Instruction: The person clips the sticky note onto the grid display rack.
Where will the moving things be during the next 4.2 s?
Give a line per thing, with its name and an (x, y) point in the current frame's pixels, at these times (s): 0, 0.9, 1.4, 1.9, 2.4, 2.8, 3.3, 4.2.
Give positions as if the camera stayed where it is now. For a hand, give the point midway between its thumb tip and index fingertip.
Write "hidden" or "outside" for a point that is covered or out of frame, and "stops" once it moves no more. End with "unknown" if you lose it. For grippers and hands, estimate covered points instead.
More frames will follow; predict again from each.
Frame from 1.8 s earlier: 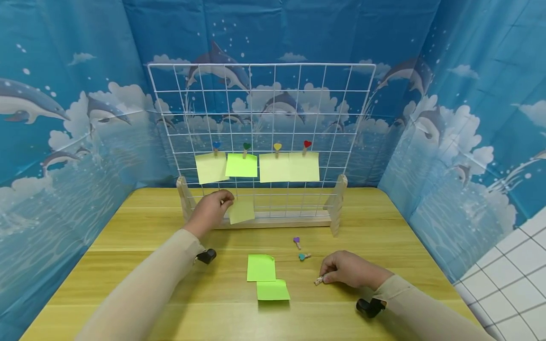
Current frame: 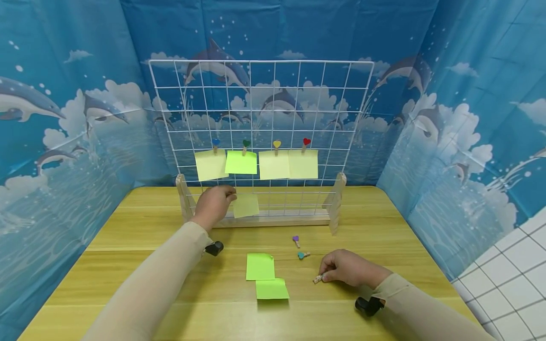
wooden clip with teal heart: (319, 278) (319, 278) (301, 244) (283, 216) (253, 198) (245, 194) stops
right hand: (330, 279) (329, 278) (310, 244) (287, 217) (263, 199) (257, 193) stops

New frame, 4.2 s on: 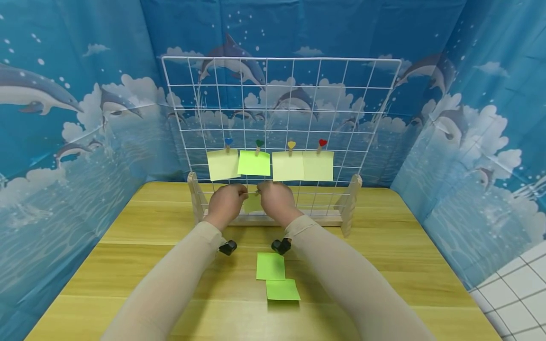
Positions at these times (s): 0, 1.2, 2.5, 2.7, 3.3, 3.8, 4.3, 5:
left hand: (257, 194) (257, 194) (254, 193) (255, 195) (256, 206) (258, 214) (258, 219) (260, 228)
right hand: (268, 192) (266, 191) (273, 194) (277, 197) (289, 206) (300, 212) (306, 218) (309, 225)

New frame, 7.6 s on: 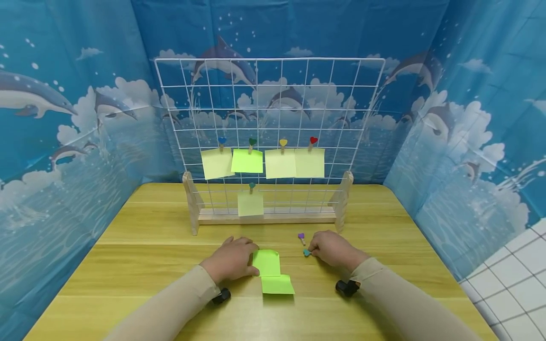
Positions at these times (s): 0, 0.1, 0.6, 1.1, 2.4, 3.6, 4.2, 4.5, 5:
bright green sticky note: (266, 262) (266, 262) (266, 263) (266, 263) (268, 263) (277, 217) (277, 208) (277, 205) (276, 202)
left hand: (267, 261) (267, 262) (268, 262) (268, 262) (270, 252) (280, 207) (279, 195) (278, 193) (278, 190)

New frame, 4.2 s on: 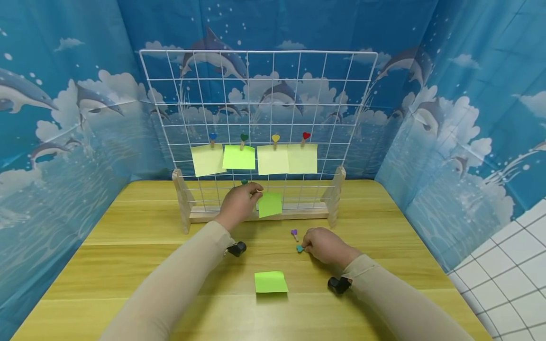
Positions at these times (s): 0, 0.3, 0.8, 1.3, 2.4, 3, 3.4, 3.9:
wooden clip with teal heart: (302, 248) (302, 249) (302, 249) (302, 249) (302, 246) (305, 225) (302, 217) (290, 202)
right hand: (312, 249) (313, 249) (312, 249) (313, 250) (313, 249) (311, 226) (304, 217) (294, 202)

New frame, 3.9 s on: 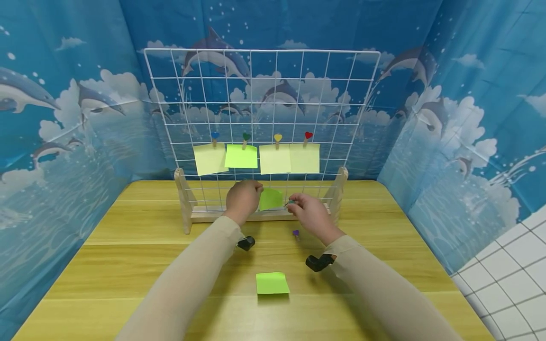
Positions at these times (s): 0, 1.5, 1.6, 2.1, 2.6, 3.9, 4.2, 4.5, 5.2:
wooden clip with teal heart: (292, 203) (277, 188) stops
right hand: (296, 203) (285, 189) (284, 189) (284, 188) (284, 187) (283, 183) stops

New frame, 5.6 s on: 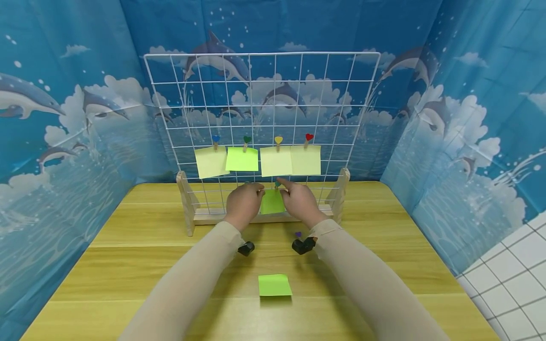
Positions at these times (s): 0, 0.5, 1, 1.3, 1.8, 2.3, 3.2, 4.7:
left hand: (273, 191) (271, 191) (270, 195) (271, 198) (270, 202) (270, 208) (267, 216) (268, 243)
right hand: (286, 183) (289, 186) (294, 193) (298, 195) (302, 200) (304, 205) unknown

